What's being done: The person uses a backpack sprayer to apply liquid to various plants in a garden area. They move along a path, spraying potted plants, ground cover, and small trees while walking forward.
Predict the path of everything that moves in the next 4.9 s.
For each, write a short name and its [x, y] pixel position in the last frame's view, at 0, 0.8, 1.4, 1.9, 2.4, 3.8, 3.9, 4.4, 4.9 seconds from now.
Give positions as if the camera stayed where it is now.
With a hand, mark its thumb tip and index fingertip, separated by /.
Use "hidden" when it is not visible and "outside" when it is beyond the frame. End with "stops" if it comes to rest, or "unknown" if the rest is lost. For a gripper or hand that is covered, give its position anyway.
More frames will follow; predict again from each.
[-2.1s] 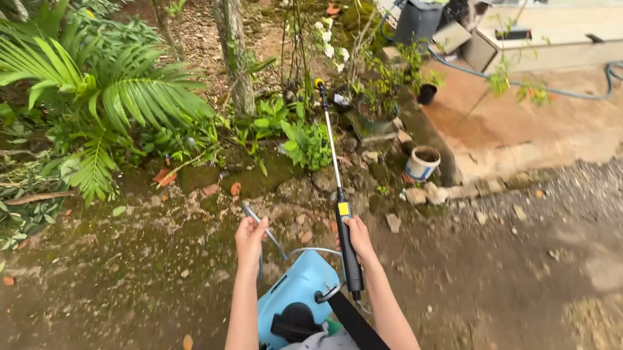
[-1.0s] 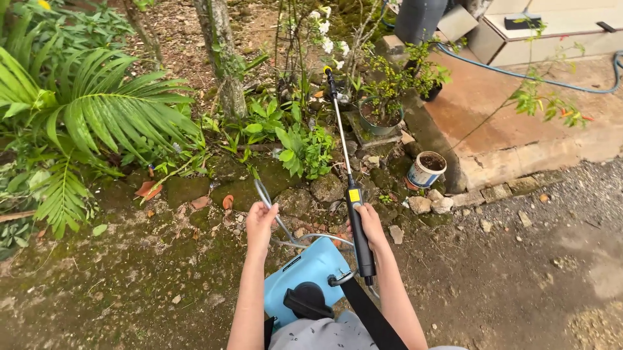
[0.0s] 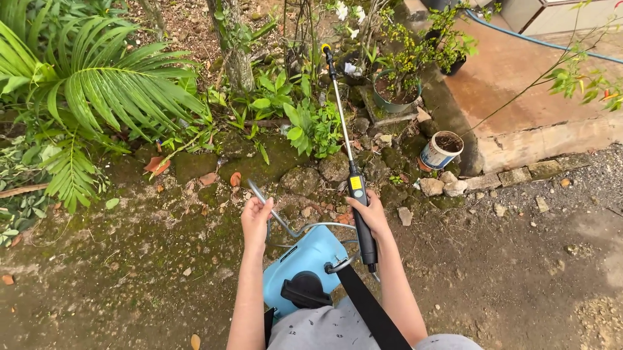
black spray wand with yellow nozzle: [355, 182] [358, 166] [354, 165] [348, 179] [361, 176] [331, 185] [328, 177] [311, 158] [296, 150]
gray sprayer hose: [269, 207] [266, 205] [266, 203] [268, 205] [269, 202] [267, 203] [262, 204] [234, 208] [216, 194]
left hand: [271, 198]/[268, 201] [268, 195]/[264, 197] [267, 192]/[263, 194] [268, 194]/[263, 196] [272, 190]/[267, 193] [270, 194]/[265, 197] [265, 195]/[261, 198] [237, 198]/[234, 201] [216, 184]/[214, 187]
right hand: [348, 199]/[355, 196] [346, 183]/[353, 177] [345, 183]/[353, 178] [340, 194]/[348, 193] [352, 188]/[357, 190] [325, 199]/[331, 202] [320, 191]/[327, 194] [302, 171]/[309, 175] [289, 162]/[296, 167]

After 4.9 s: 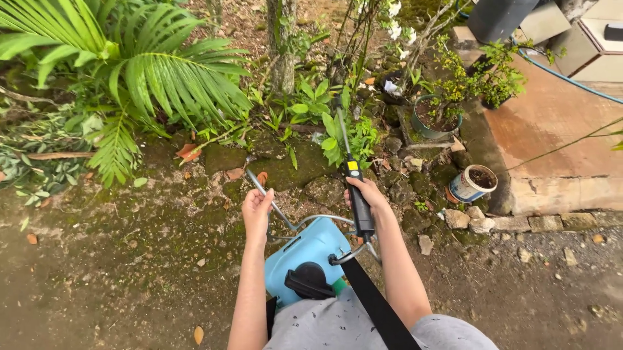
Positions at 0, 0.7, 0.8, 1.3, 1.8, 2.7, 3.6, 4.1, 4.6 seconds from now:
black spray wand with yellow nozzle: [352, 168] [362, 137] [368, 132] [377, 121] [360, 109] [398, 117] [466, 205] [470, 211] [487, 180]
gray sprayer hose: [270, 200] [291, 157] [298, 151] [312, 139] [307, 135] [315, 141] [358, 192] [363, 197] [384, 171]
left hand: [272, 190]/[268, 193] [293, 148]/[289, 150] [300, 143]/[295, 146] [316, 133]/[313, 135] [310, 127]/[307, 131] [318, 132]/[314, 135] [365, 185]/[360, 187] [370, 189]/[364, 190] [391, 164]/[385, 165]
right hand: [344, 180]/[348, 185] [355, 148]/[357, 154] [360, 142]/[363, 149] [370, 130]/[372, 138] [357, 122]/[358, 127] [389, 127]/[392, 131] [452, 217]/[451, 220] [457, 224]/[453, 227] [479, 188]/[472, 197]

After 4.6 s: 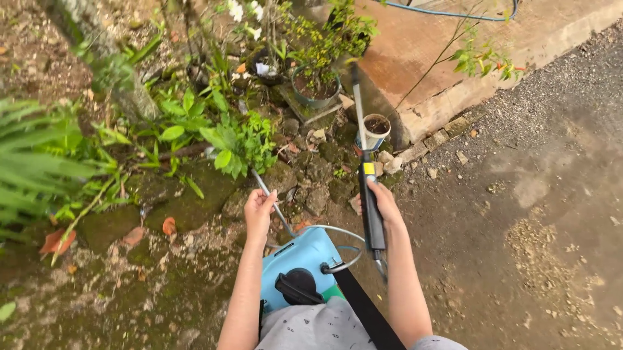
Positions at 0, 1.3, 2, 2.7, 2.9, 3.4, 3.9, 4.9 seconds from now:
black spray wand with yellow nozzle: [369, 169] [399, 105] [370, 89] [372, 98] [373, 97] [370, 99] stops
gray sprayer hose: [273, 202] [329, 122] [359, 103] [360, 108] [362, 107] [361, 112] stops
left hand: [276, 192]/[271, 194] [333, 114]/[329, 119] [364, 97]/[356, 103] [346, 206]/[330, 204] [340, 188]/[325, 196] [324, 182]/[308, 191] [333, 196]/[318, 204] [335, 150]/[328, 153]
right hand: [365, 181]/[363, 189] [398, 114]/[396, 122] [369, 96]/[362, 106] [372, 105]/[366, 113] [370, 103]/[367, 111] [369, 105]/[366, 115] [368, 105]/[365, 117] [367, 105]/[362, 118]

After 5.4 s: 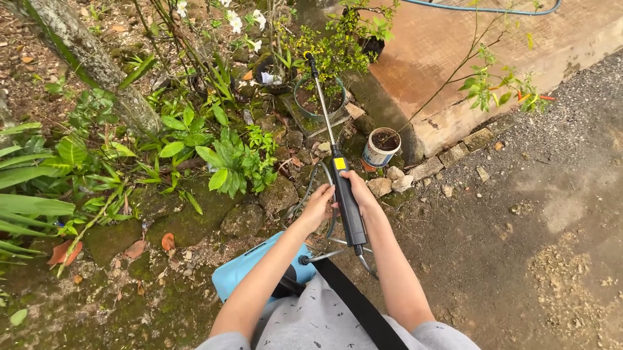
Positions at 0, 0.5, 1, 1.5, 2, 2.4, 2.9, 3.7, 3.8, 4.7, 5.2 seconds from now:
black spray wand with yellow nozzle: [340, 163] [326, 160] [326, 156] [328, 156] [334, 154] [338, 153] [348, 147] [290, 138] [287, 133] [271, 67] [280, 62]
gray sprayer hose: [330, 186] [317, 184] [314, 184] [315, 185] [308, 183] [300, 183] [295, 182] [233, 185] [226, 186] [218, 132] [233, 124]
left hand: [335, 185]/[338, 187] [321, 186]/[323, 182] [317, 181]/[319, 176] [317, 182]/[320, 176] [310, 177]/[313, 171] [301, 174]/[303, 169] [295, 174]/[298, 169] [232, 178]/[237, 173] [224, 179]/[228, 174] [213, 126]/[216, 122] [228, 115]/[230, 112]
right hand: [337, 172]/[337, 184] [326, 170]/[325, 177] [323, 167]/[324, 171] [325, 166]/[326, 172] [332, 163]/[329, 170] [338, 159]/[327, 178] [349, 153]/[335, 171] [289, 148]/[289, 156] [285, 141]/[286, 148] [266, 84]/[272, 84] [276, 80]/[281, 80]

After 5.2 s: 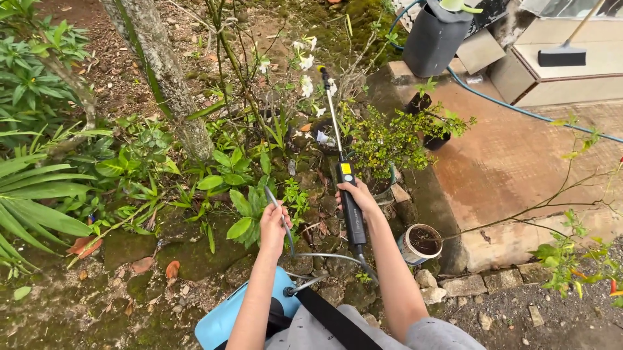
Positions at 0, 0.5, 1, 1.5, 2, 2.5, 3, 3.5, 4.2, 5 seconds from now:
black spray wand with yellow nozzle: [346, 169] [333, 159] [330, 158] [352, 167] [343, 185] [370, 163] [387, 166] [402, 178] [415, 256] [396, 342]
gray sprayer hose: [281, 216] [283, 215] [280, 214] [289, 215] [290, 216] [288, 216] [310, 208] [314, 212] [326, 241] [314, 307]
left hand: [280, 206]/[283, 202] [281, 205]/[283, 202] [276, 203]/[278, 199] [286, 202]/[288, 198] [288, 206]/[291, 203] [285, 206]/[287, 203] [309, 198]/[311, 196] [313, 201]/[314, 198] [327, 229]/[331, 227] [318, 294]/[322, 290]
right hand: [336, 186]/[341, 183] [327, 175]/[331, 174] [326, 173]/[332, 172] [344, 182]/[350, 181] [341, 201]/[345, 200] [358, 177]/[366, 175] [378, 183]/[388, 176] [391, 192]/[406, 187] [399, 272]/[418, 266] outside

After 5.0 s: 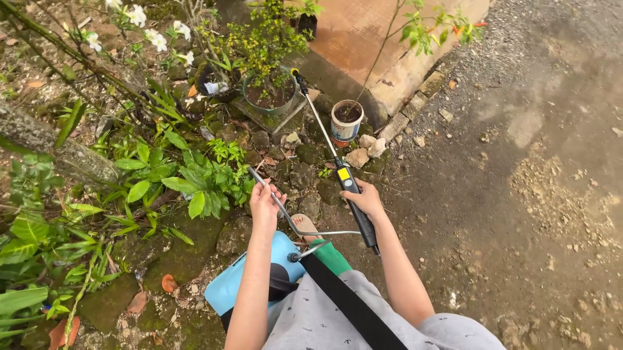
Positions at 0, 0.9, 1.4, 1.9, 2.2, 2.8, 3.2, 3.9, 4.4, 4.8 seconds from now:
black spray wand with yellow nozzle: [344, 174] [432, 189] [434, 195] [378, 176] [306, 184] [191, 196] [161, 191] [154, 212] [178, 207] [193, 203]
gray sprayer hose: [272, 195] [321, 193] [324, 195] [297, 194] [250, 211] [159, 280] [154, 266] [149, 295] [158, 289] [163, 280]
left hand: [267, 184]/[269, 180] [320, 181]/[322, 177] [323, 182]/[325, 178] [294, 182]/[296, 178] [240, 200]/[243, 195] [136, 279]/[135, 273] [132, 269]/[131, 265] [125, 304]/[124, 300] [135, 299]/[134, 295] [141, 287]/[139, 283]
right hand: [341, 195]/[353, 180] [414, 208]/[437, 198] [419, 216]/[440, 205] [371, 201]/[391, 182] [309, 210]/[317, 186] [208, 212]/[207, 191] [185, 202]/[174, 183] [176, 220]/[169, 205] [200, 213]/[189, 197] [214, 208]/[203, 193]

